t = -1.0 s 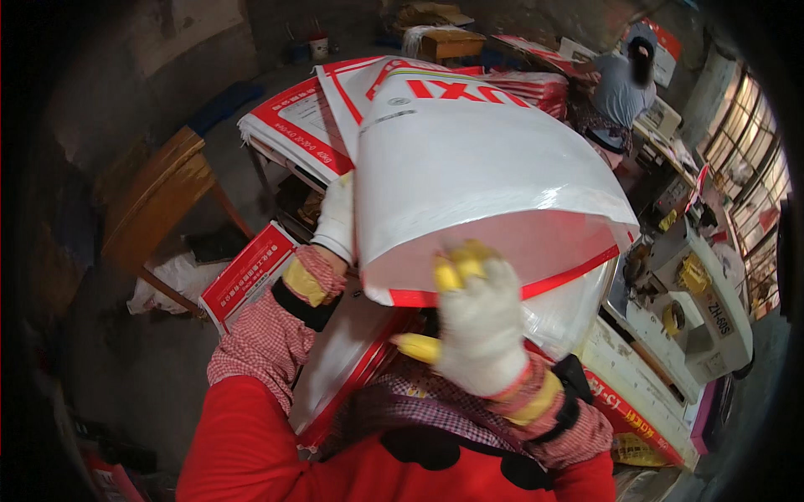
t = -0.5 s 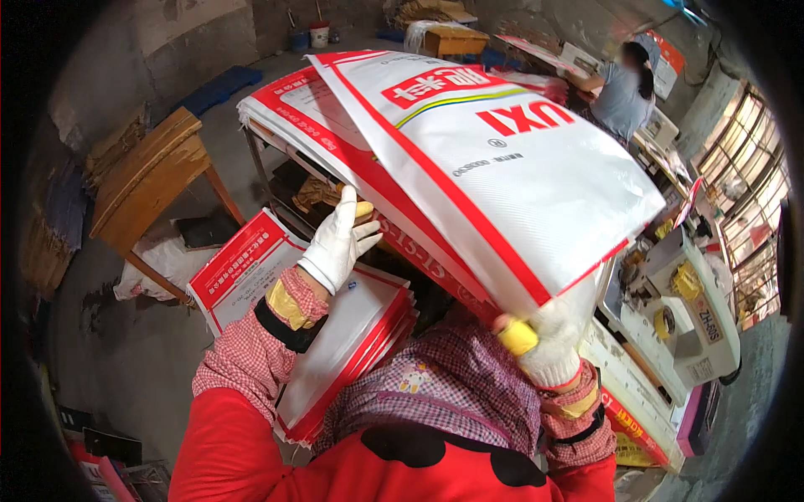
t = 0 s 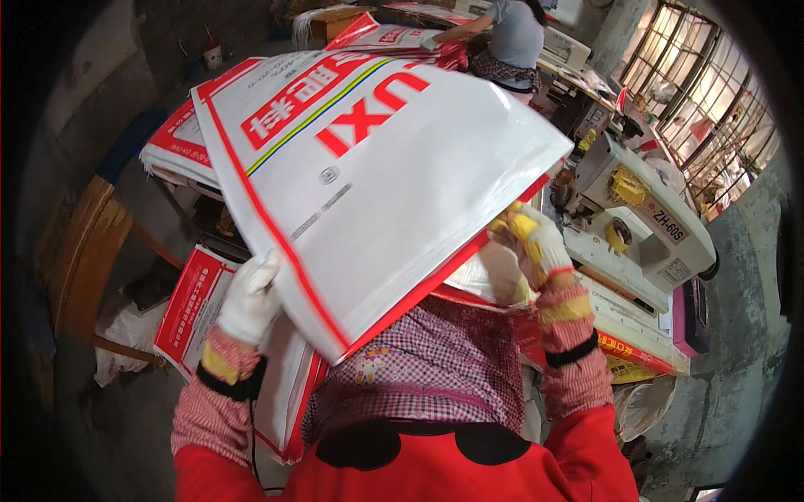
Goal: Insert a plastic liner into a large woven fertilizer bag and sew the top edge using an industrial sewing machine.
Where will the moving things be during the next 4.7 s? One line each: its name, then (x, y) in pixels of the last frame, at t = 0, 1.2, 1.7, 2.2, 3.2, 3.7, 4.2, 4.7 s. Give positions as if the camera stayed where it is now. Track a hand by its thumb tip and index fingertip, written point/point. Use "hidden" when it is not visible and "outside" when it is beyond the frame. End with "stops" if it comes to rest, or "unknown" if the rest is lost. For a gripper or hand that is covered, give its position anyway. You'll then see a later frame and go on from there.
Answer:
red and white woven fertilizer bag: (364, 163) (239, 297) (253, 339) (243, 350) (388, 301) stops
red and white woven fertilizer bag: (186, 138) (186, 138) (186, 138) (186, 138) (186, 138) (186, 138) (186, 138) (349, 107)
clear plastic liner: hidden (454, 227) (454, 227) (454, 227) (514, 201) (486, 187) (494, 191) (454, 138)
left hand: (283, 273)/(289, 259) (245, 419)/(255, 416) (282, 465)/(273, 457) (247, 402)/(235, 404) (453, 205)/(456, 205) (443, 187)/(441, 187) (456, 219)/(451, 211) (411, 129)/(404, 131)
right hand: (510, 210)/(501, 203) (396, 250)/(394, 257) (364, 275)/(366, 281) (390, 299)/(388, 295) (513, 191)/(500, 195) (490, 201)/(483, 210) (471, 182)/(470, 200) (476, 201)/(481, 198)

